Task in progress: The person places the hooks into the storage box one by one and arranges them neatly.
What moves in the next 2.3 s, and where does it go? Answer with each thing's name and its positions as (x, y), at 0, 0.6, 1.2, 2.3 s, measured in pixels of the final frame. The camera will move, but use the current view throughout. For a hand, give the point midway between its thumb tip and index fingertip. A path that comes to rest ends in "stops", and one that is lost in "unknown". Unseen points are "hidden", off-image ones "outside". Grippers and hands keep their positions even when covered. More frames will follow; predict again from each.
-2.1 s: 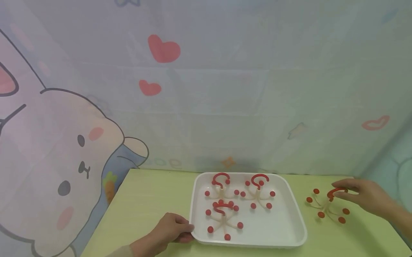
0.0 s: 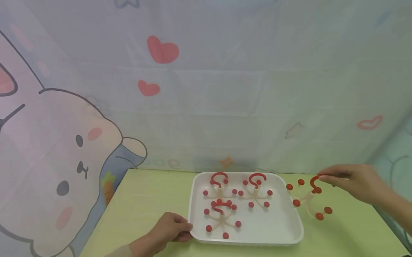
beige six-prong hanger with red hook and red ball tips: (309, 196) (282, 202) (268, 209) (263, 220)
right hand: (311, 175) (283, 180) (266, 188) (259, 201)

